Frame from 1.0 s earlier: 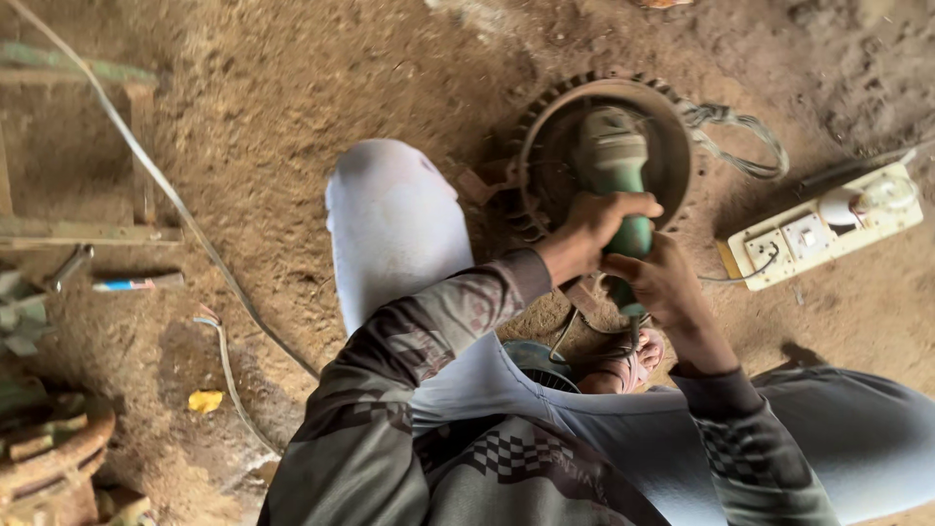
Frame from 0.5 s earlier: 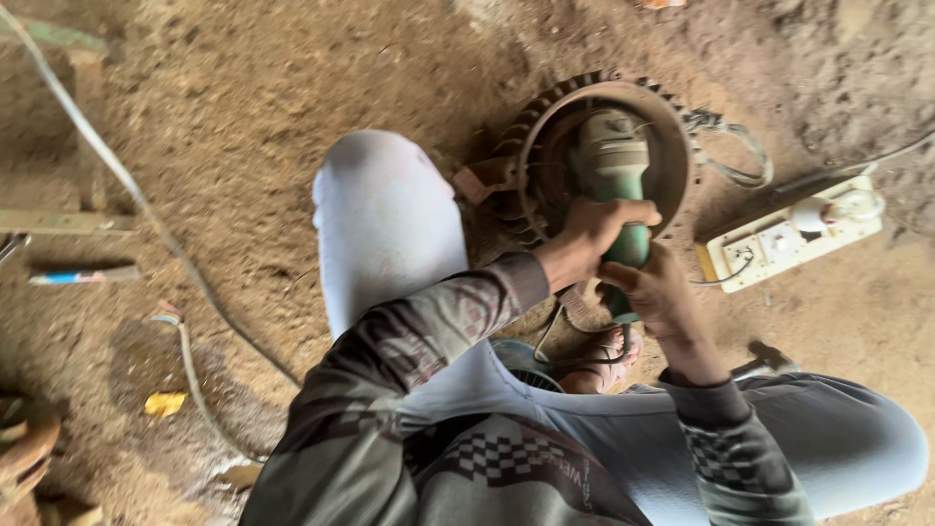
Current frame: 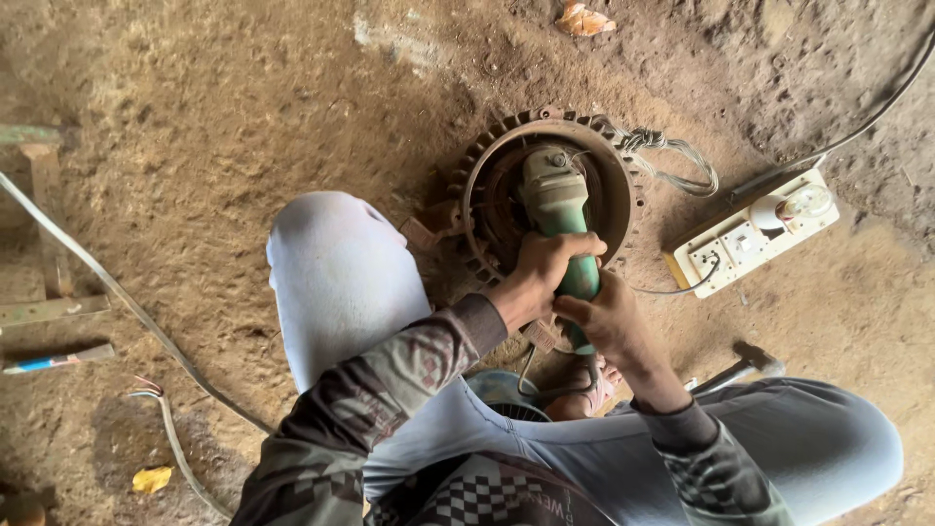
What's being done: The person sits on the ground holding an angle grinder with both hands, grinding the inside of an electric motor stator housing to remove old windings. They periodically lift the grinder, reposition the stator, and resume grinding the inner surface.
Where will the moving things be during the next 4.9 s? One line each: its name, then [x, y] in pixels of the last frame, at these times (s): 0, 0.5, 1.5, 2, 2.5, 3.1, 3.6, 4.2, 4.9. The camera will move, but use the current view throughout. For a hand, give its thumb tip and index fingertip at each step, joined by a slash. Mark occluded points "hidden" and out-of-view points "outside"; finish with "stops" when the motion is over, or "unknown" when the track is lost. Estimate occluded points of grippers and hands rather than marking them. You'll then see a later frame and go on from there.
green angle grinder: [567, 237] [569, 239] [567, 239] [561, 242] [558, 242] [560, 241] [565, 246] [607, 284] [546, 240]
left hand: [600, 244]/[596, 245] [598, 247]/[593, 250] [596, 249]/[589, 249] [580, 251]/[574, 252] [576, 251]/[571, 248] [578, 249]/[574, 248] [589, 249]/[581, 252] [648, 313]/[633, 290] [578, 319]/[583, 278]
right hand: [557, 305]/[567, 290] [555, 307]/[562, 296] [548, 304]/[555, 291] [544, 303]/[563, 279] [541, 304]/[558, 293] [541, 302]/[559, 292] [549, 309]/[554, 311] [597, 366]/[586, 336] [530, 376]/[519, 335]

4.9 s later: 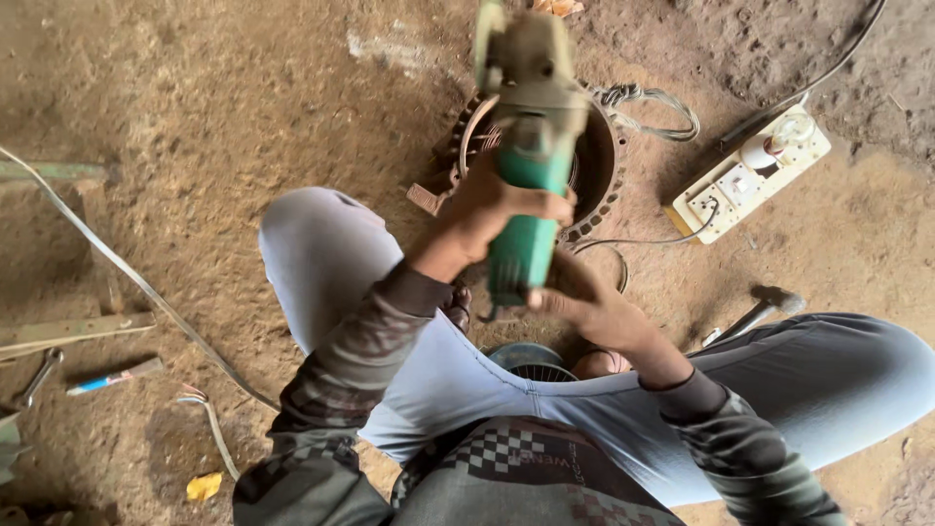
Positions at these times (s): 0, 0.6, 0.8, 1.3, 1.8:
green angle grinder: [530, 164] [429, 112] [427, 115] [429, 118] [421, 115]
left hand: [563, 213]/[567, 188] [465, 147]/[456, 126] [460, 142]/[453, 125] [465, 137]/[453, 119] [458, 130]/[452, 116]
right hand: [537, 299]/[523, 270] [490, 186]/[511, 164] [514, 192]/[524, 177] [489, 172]/[536, 175] [489, 164]/[528, 164]

